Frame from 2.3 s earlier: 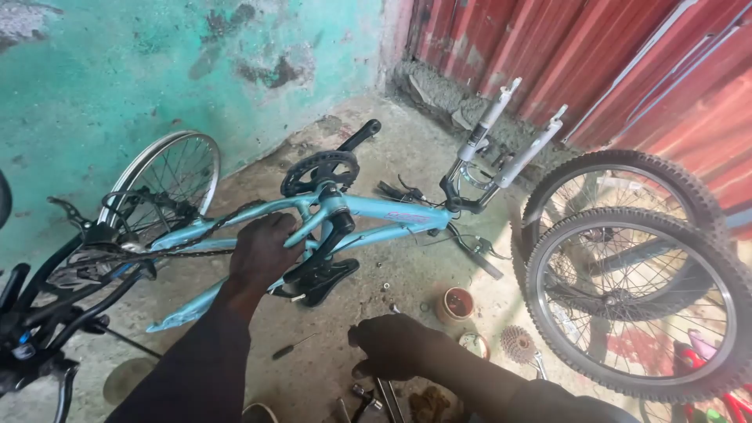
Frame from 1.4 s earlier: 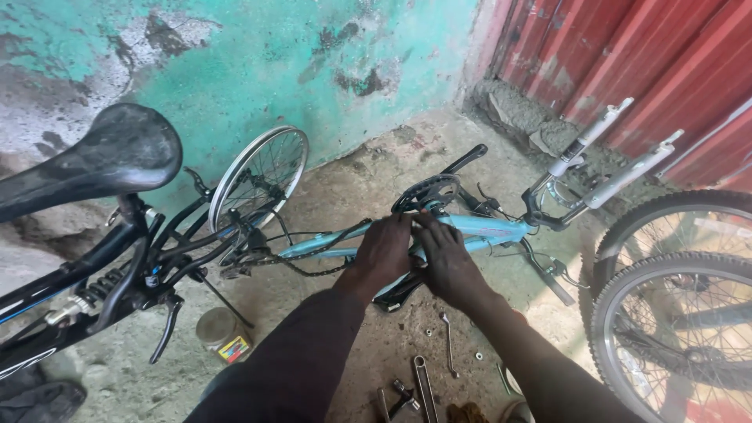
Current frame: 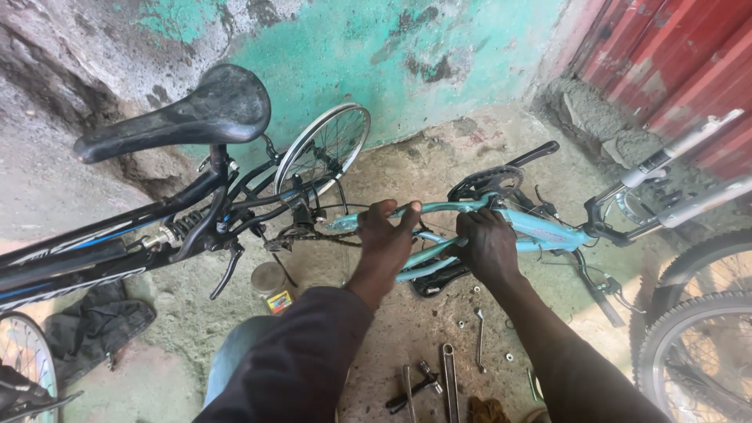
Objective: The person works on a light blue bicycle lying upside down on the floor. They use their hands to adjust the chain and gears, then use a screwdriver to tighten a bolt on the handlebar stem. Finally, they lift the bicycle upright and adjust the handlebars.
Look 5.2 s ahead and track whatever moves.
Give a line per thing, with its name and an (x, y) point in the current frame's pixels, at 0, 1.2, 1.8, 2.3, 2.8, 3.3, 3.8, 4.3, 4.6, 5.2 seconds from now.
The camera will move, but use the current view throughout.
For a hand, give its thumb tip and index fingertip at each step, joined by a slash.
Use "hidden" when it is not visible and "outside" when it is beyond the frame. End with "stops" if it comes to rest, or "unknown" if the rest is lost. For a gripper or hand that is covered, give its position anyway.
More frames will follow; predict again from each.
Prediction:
light blue bicycle frame: (499, 229) (490, 219) (487, 217) (487, 216) (487, 217) (485, 215) (485, 211) (475, 206) stops
left hand: (416, 204)/(394, 205) (311, 230)/(289, 251) (276, 259)/(290, 231) (295, 251)/(302, 231) (320, 228)/(320, 243) (325, 234)/(290, 238) (319, 212)/(295, 214) stops
right hand: (445, 251)/(463, 238) (445, 253)/(462, 235) (450, 253)/(464, 236) (444, 253)/(457, 231) (446, 255)/(463, 235) (447, 254)/(463, 233) (447, 253)/(462, 232) (445, 248)/(460, 227) (445, 251)/(451, 221) (390, 184)/(382, 192)

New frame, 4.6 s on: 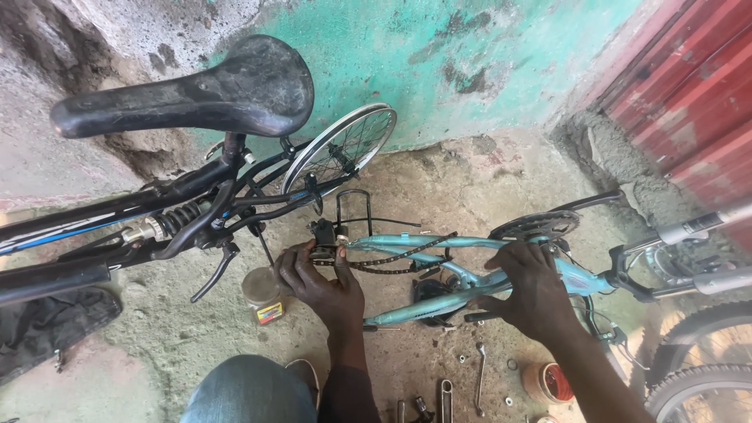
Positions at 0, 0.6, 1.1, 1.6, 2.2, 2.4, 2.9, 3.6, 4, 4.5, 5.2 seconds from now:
light blue bicycle frame: (531, 261) (526, 260) (525, 257) (527, 264) (539, 278) (545, 281) (535, 278) (539, 278) (534, 274) (558, 281) (551, 274)
left hand: (347, 244)/(314, 239) (343, 241)/(319, 237) (343, 239)/(318, 235) (356, 237)/(327, 231) (355, 235)/(331, 231) (315, 201)/(299, 190) (355, 184)/(354, 223) (361, 183)/(359, 195) (422, 244)/(427, 242) (440, 232)/(414, 238) (417, 236)/(419, 232)
right hand: (478, 302)/(490, 268) (418, 210)/(408, 218) (399, 197)/(387, 199) (410, 217)/(408, 219) (465, 356)/(459, 326) (448, 347)/(437, 344) (434, 375)/(433, 374) (439, 379)/(442, 369) (498, 335)/(494, 333) (508, 346)/(513, 338) (533, 323)/(551, 305)

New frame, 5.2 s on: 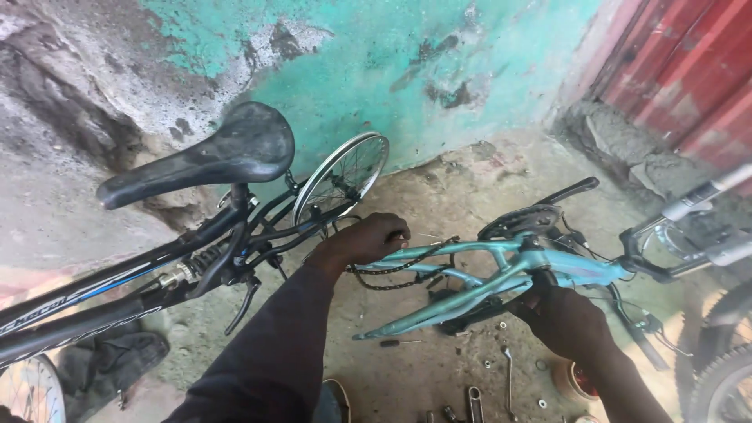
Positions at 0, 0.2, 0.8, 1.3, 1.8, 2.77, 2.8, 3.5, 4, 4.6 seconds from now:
light blue bicycle frame: (523, 262) (517, 264) (523, 264) (519, 273) (520, 274) (514, 269) (512, 268) (505, 268) (514, 270) (508, 269)
left hand: (400, 245)/(403, 241) (388, 234)/(390, 233) (384, 197)/(377, 229) (381, 212)/(374, 222) (382, 210)/(378, 223) (377, 205)/(363, 229) (376, 205)/(363, 229) (375, 199)/(359, 223) (376, 195)/(365, 219) (376, 192)/(369, 216)
right hand: (516, 309)/(533, 291) (507, 321)/(518, 325) (495, 343)/(499, 329) (346, 276)/(341, 240) (359, 264)/(338, 236) (342, 255)/(334, 246) (341, 254)/(335, 246) (328, 295)/(303, 258) (332, 288)/(316, 259) (354, 356)/(308, 264)

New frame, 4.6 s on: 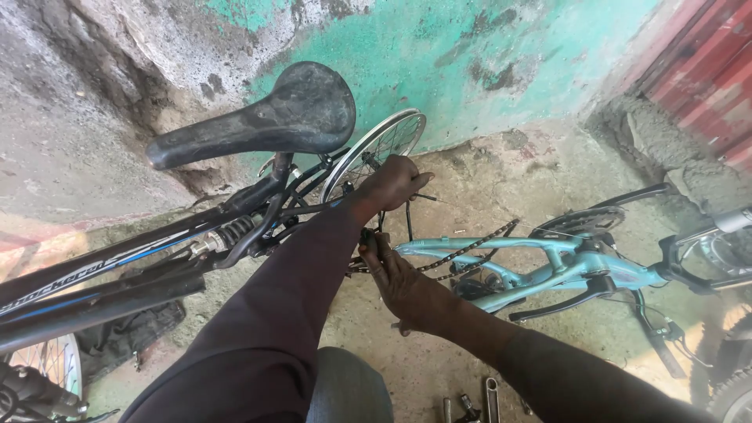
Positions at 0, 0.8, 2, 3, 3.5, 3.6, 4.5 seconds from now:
light blue bicycle frame: (578, 264) (586, 266) (580, 262) (576, 262) (554, 261) (548, 264) (597, 257)
left hand: (428, 170)/(416, 195) (395, 201)/(407, 198) (386, 196)/(392, 210) (531, 255)/(526, 211) (560, 292)/(532, 227) (557, 294)/(531, 233) (543, 286)/(552, 238)
right hand: (402, 341)/(360, 243) (402, 330)/(374, 247) (404, 328)/(380, 240) (577, 311)/(578, 303) (663, 278)/(657, 288) (659, 265)/(646, 273) outside

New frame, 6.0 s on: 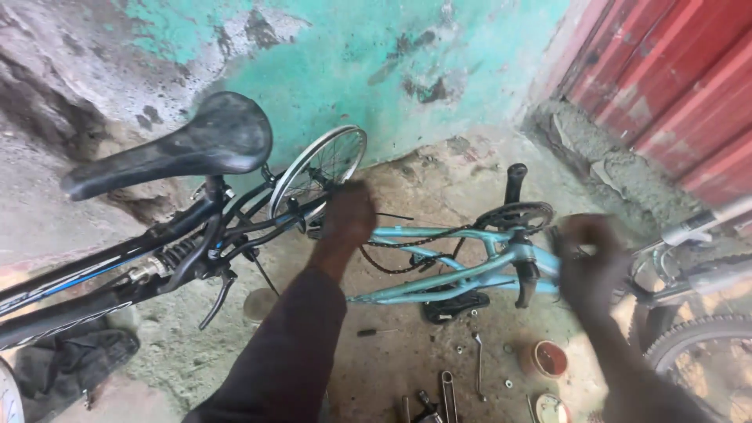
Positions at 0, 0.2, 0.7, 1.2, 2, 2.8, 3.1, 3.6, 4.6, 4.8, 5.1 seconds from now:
left hand: (371, 205)/(364, 199) (317, 199)/(316, 202) (333, 207)/(331, 204) (336, 184)/(345, 200) (332, 193)/(328, 199) (326, 187)/(326, 209) (330, 189)/(331, 209) (332, 191)/(338, 213) (323, 187)/(336, 208) stops
right hand: (566, 234)/(572, 226) (423, 227)/(415, 221) (377, 168)/(374, 175) (368, 168)/(364, 175) (347, 185)/(343, 188) (380, 205)/(369, 214) (385, 201)/(374, 213) (390, 210)/(386, 219) (381, 209)/(376, 209) stops

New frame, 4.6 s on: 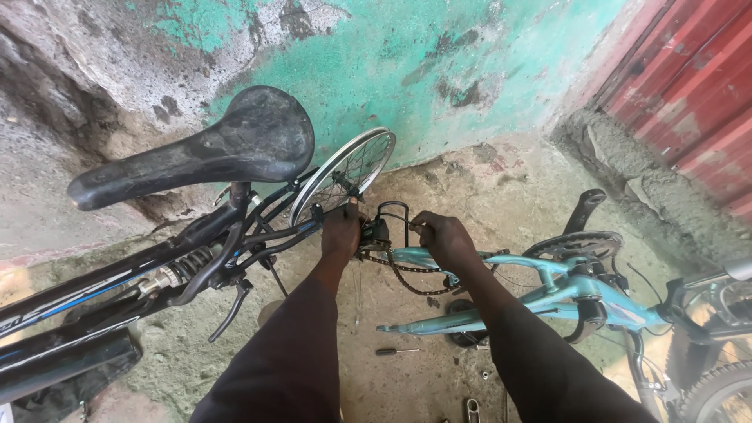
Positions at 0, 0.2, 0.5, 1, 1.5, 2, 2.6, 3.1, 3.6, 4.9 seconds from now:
left hand: (352, 199)/(364, 221) (351, 200)/(366, 223) (353, 200)/(366, 222) (340, 204)/(349, 220) (397, 322)/(400, 231) (345, 279)/(343, 293) (395, 270)/(359, 260) (389, 260)/(361, 240) (380, 266)/(345, 248) (381, 255)/(361, 245)
right hand: (420, 227)/(413, 227) (418, 230)/(412, 229) (419, 230)/(410, 228) (419, 228)/(410, 227) (420, 226)/(412, 226) (413, 226)/(407, 229) (395, 219)/(380, 213) (375, 208)/(365, 217) (358, 225)/(363, 238) (411, 200)/(407, 199)

